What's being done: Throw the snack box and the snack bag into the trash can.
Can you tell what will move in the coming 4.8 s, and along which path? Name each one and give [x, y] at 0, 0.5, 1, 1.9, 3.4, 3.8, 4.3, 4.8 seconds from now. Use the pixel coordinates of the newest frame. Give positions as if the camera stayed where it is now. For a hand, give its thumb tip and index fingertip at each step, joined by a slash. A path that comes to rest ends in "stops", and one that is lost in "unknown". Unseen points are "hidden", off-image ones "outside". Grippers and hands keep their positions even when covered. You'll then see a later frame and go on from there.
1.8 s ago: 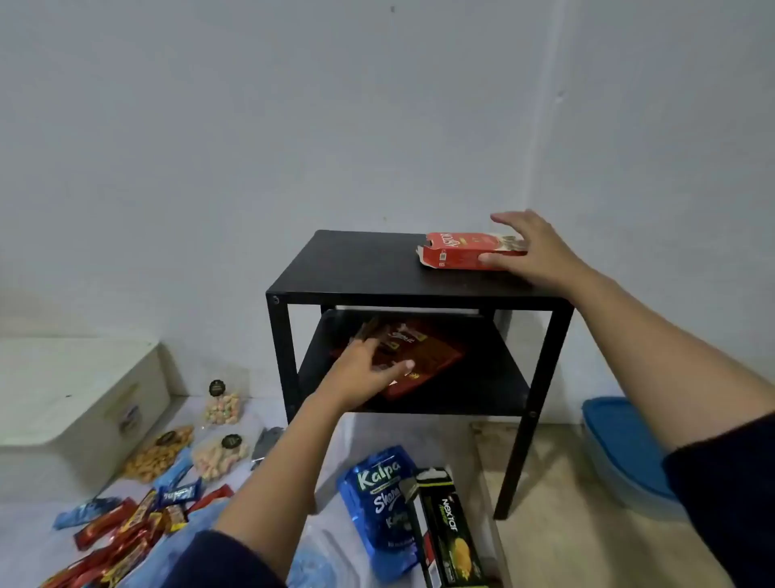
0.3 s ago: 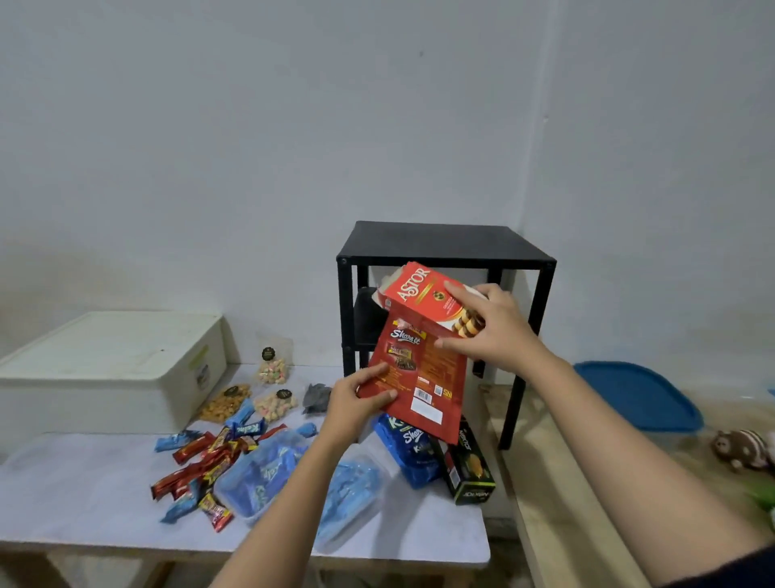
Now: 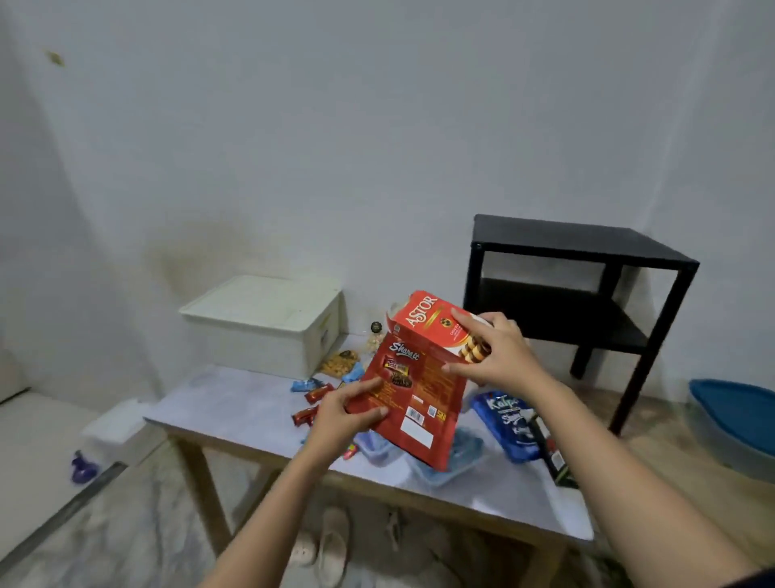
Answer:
red Astor snack box: [441, 327] [49, 449] outside outside hidden hidden hidden hidden
red snack bag: [412, 394] outside outside outside hidden hidden hidden hidden
left hand: [386, 411]/[381, 382] outside outside outside [201, 329]/[212, 321] [440, 374]/[447, 363] [510, 425]/[497, 406] [518, 430]/[501, 414]
right hand: [436, 364]/[450, 307] [39, 500]/[60, 425] outside outside [270, 351]/[276, 343] [523, 400]/[524, 388] [555, 437]/[574, 420] [543, 453]/[564, 427]

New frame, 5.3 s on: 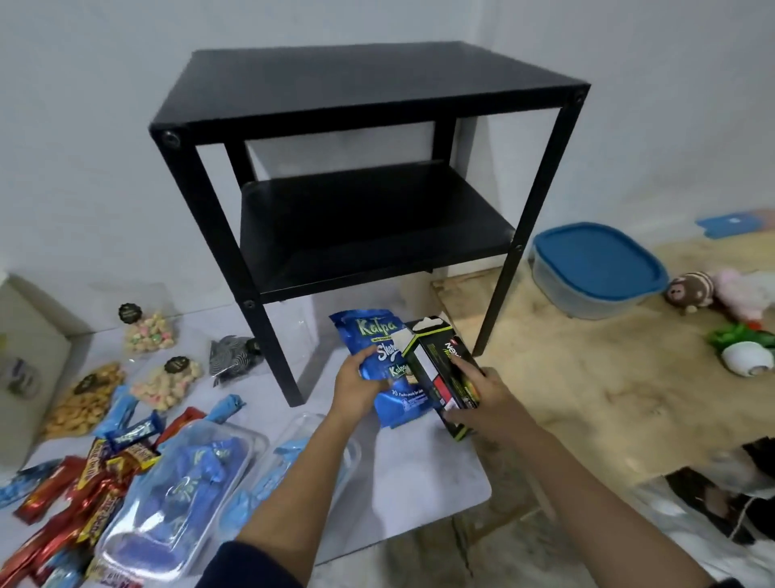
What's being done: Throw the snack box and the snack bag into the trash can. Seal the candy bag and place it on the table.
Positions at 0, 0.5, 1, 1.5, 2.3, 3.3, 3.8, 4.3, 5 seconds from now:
blue Kalpa snack bag: [385, 365] [308, 527] hidden hidden outside hidden hidden hidden hidden
black Nextar snack box: [443, 375] [407, 502] outside hidden outside hidden hidden hidden hidden
left hand: [391, 388]/[377, 351] [323, 586]/[283, 525] unknown
right hand: [447, 413]/[454, 353] [425, 574]/[403, 460] outside unknown

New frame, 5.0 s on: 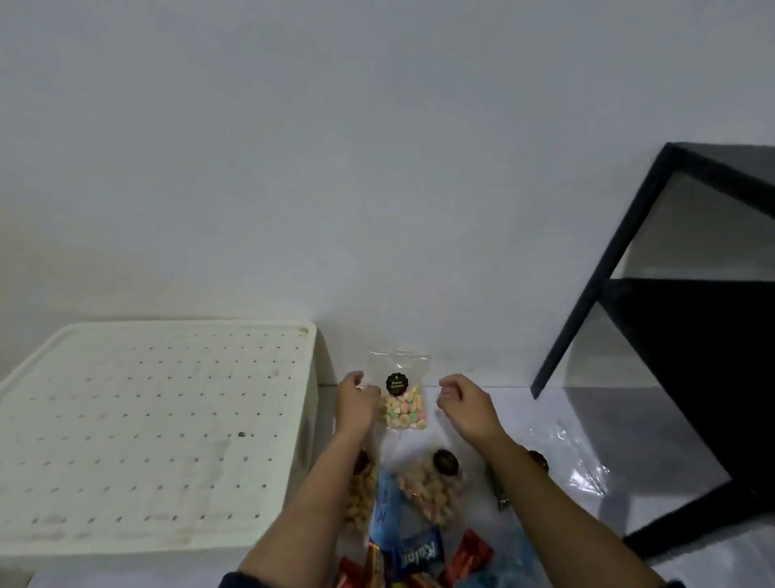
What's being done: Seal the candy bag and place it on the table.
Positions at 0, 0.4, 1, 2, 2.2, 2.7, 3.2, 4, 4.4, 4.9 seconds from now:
clear bag of pastel candy: [402, 396] [403, 397] [464, 311] [467, 294] [458, 305] [426, 317] [427, 332] [425, 349] [427, 314] [422, 331]
left hand: [375, 389]/[361, 374] [374, 364]/[376, 360] [428, 242]/[431, 236] [439, 188]/[451, 201] [441, 190]/[447, 203] [419, 201]/[424, 209] [415, 223]/[417, 234] [419, 233]/[417, 243] [395, 207]/[411, 217] [409, 250]/[409, 255]
right hand: [442, 398]/[439, 384] [427, 363]/[425, 356] [509, 243]/[509, 241] [518, 190]/[516, 206] [500, 202]/[500, 211] [455, 217]/[458, 232] [453, 238]/[449, 253] [434, 238]/[442, 252] [472, 225]/[476, 239] [470, 252]/[483, 263]

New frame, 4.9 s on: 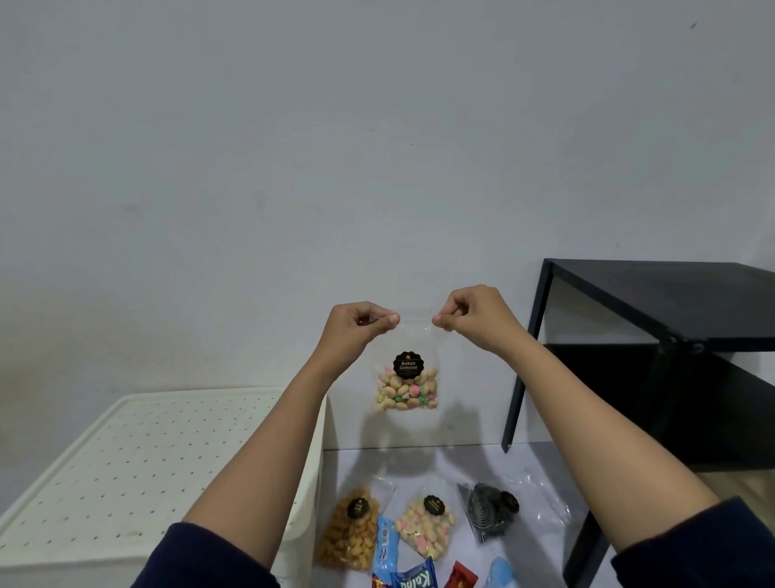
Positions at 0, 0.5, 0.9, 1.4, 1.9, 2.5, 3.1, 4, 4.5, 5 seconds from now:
clear bag of pastel candy: [408, 370] [394, 382] [384, 403] [379, 408] [407, 420] [415, 426] [415, 423] [417, 425] [416, 430] [402, 420]
left hand: [399, 319]/[399, 322] [374, 327]/[372, 329] [380, 339]/[379, 341] [393, 345]/[390, 343] [403, 363]/[401, 378] [401, 387]/[409, 394] [413, 371]/[416, 382] [428, 374]/[427, 384] [422, 376]/[425, 384] [412, 378]/[417, 385]
right hand: [432, 320]/[440, 325] [420, 329]/[422, 334] [408, 348]/[409, 356] [404, 365]/[409, 367] [412, 386]/[417, 383] [412, 403]/[418, 400] [412, 388]/[424, 394] [423, 397]/[434, 397] [430, 379]/[441, 384] [422, 381]/[433, 395]

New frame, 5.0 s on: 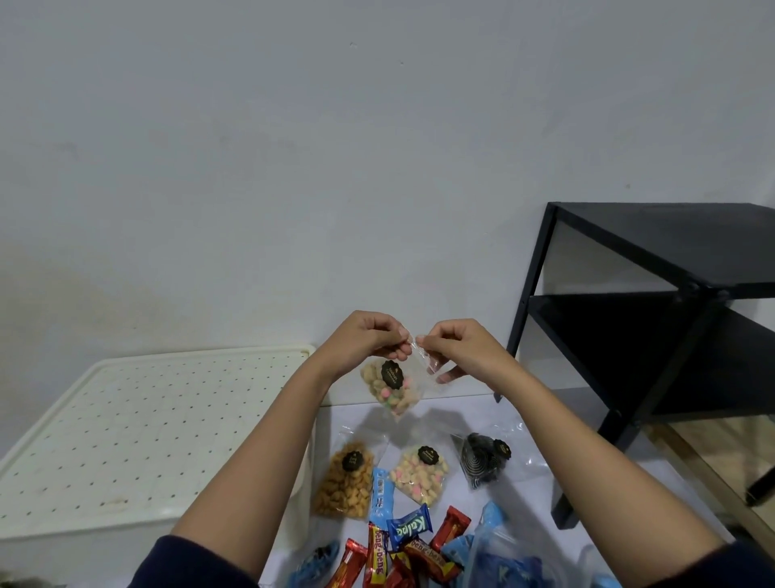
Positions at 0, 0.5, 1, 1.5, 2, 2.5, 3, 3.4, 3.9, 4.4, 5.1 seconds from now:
clear bag of pastel candy: [394, 379] [392, 370] [408, 385] [395, 392] [389, 391] [382, 370] [432, 389] [435, 389] [436, 396] [426, 405] [426, 405]
clear bag of pale pastel candy: [420, 470] [420, 470] [420, 470] [420, 470] [420, 470] [420, 470] [420, 470] [420, 470] [420, 470] [420, 470] [445, 485]
left hand: [404, 335]/[409, 342] [394, 333]/[401, 340] [402, 346]/[407, 350] [402, 348]/[406, 352] [402, 344]/[406, 348] [387, 321]/[393, 325] [417, 353]/[417, 356] [428, 358]/[429, 358] [434, 363]/[433, 365] [428, 438]/[408, 430] [431, 452]/[425, 448]
right hand: [415, 338]/[427, 353] [422, 367]/[420, 365] [408, 351]/[417, 361] [410, 353]/[416, 362] [425, 359]/[422, 358] [416, 358]/[420, 352] [448, 343]/[450, 339] [454, 355]/[453, 353] [454, 365]/[455, 359] [443, 431]/[449, 425] [453, 427]/[454, 434]

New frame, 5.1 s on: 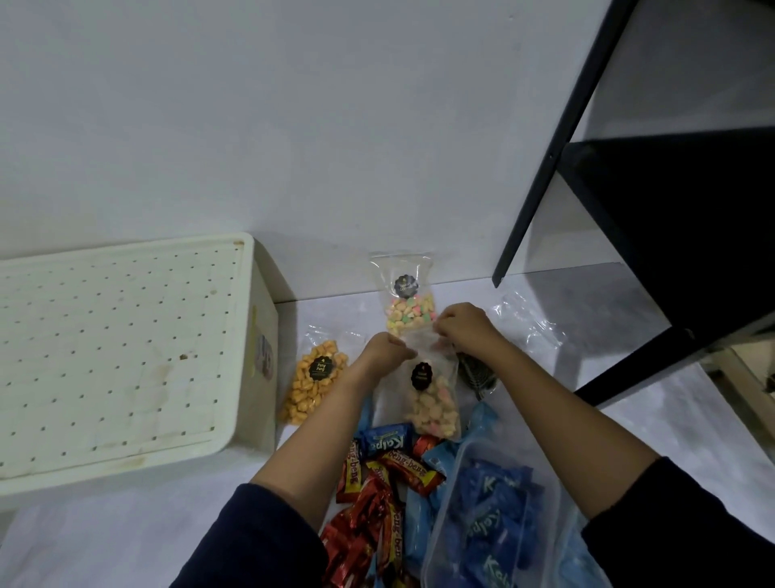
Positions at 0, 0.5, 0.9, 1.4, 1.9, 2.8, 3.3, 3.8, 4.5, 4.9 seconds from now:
clear bag of pale pastel candy: [429, 390] [414, 335] [382, 241] [387, 199] [358, 209] [374, 224] [374, 243] [358, 213] [374, 229] [396, 232]
left hand: [413, 354]/[404, 354] [402, 288]/[407, 287] [356, 151]/[362, 158] [329, 74]/[341, 65] [313, 92]/[317, 73] [311, 89]/[330, 99] [335, 94]/[349, 115] [296, 59]/[305, 74] [349, 70]/[360, 103] [364, 82]/[373, 101]
right hand: [439, 327]/[441, 334] [454, 298]/[450, 304] [461, 170]/[466, 171] [453, 41]/[461, 51] [423, 60]/[430, 73] [417, 84]/[421, 103] [396, 88]/[382, 117] [427, 53]/[433, 71] [408, 72]/[408, 84] [403, 87]/[397, 102]

